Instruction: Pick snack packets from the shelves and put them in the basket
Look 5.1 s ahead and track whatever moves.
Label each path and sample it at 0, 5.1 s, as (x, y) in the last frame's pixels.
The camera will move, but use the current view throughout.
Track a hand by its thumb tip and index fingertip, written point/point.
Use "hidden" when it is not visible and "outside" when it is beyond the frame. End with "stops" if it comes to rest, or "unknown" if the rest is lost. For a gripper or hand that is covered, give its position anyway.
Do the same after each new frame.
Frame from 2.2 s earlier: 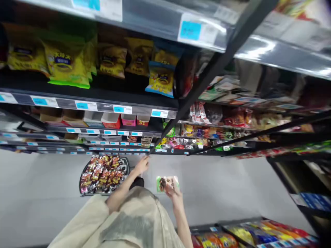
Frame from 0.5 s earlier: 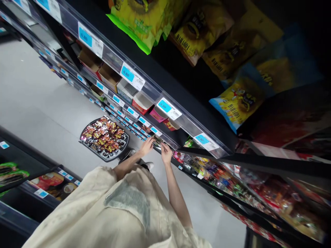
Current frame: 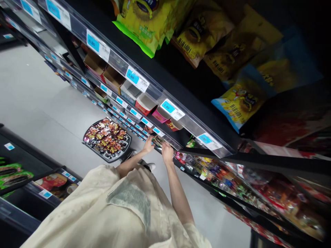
right hand: (163, 145)/(159, 142) (57, 178)/(72, 180)

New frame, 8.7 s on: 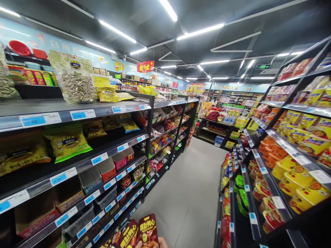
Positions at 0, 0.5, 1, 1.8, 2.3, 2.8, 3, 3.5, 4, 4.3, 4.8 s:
bunch of dark red snack packets: hidden (126, 243) (130, 247) outside outside outside outside (118, 246) (157, 220) (174, 207) (179, 199)

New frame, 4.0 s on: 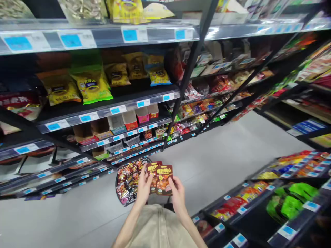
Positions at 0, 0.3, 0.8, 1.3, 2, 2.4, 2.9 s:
bunch of dark red snack packets: (160, 178) (182, 177) (190, 174) (178, 150) (172, 147) (170, 140) (167, 147)
left hand: (152, 173)/(151, 165) (189, 184)/(180, 171) (192, 179)/(184, 165) (176, 151)/(170, 145) (169, 147)/(165, 140) (167, 139)/(163, 131) (166, 148)/(162, 139)
right hand: (169, 179)/(168, 177) (188, 179)/(186, 179) (192, 167)/(192, 168) (185, 146)/(184, 145) (175, 146)/(172, 142) (172, 141)/(170, 140) (167, 148)/(166, 145)

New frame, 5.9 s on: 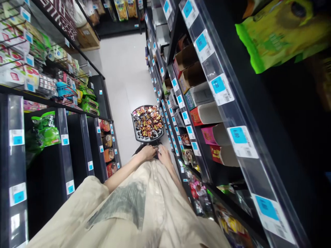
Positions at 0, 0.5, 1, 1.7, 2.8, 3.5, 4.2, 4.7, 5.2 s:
left hand: (155, 154)/(157, 151) (144, 151)/(146, 150) (120, 138)/(124, 138) (126, 128)/(129, 128) (145, 126)/(146, 128) (143, 131)/(144, 131) (138, 127)/(141, 127) (142, 133)/(143, 134) unknown
right hand: (159, 151)/(159, 147) (166, 160)/(167, 160) unknown

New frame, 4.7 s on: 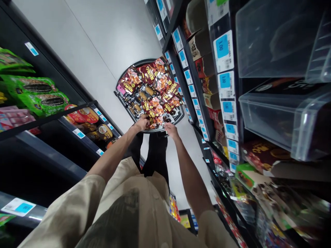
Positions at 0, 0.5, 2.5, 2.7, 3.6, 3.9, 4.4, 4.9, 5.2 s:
bunch of dark red snack packets: (150, 123) hidden outside outside (198, 234) (208, 237) (204, 232) (183, 222) (207, 235)
right hand: (164, 126)/(163, 125) (165, 127)/(163, 126) outside outside outside/(247, 210) outside/(213, 212) outside/(221, 212) (251, 237)/(237, 204) outside/(222, 210)

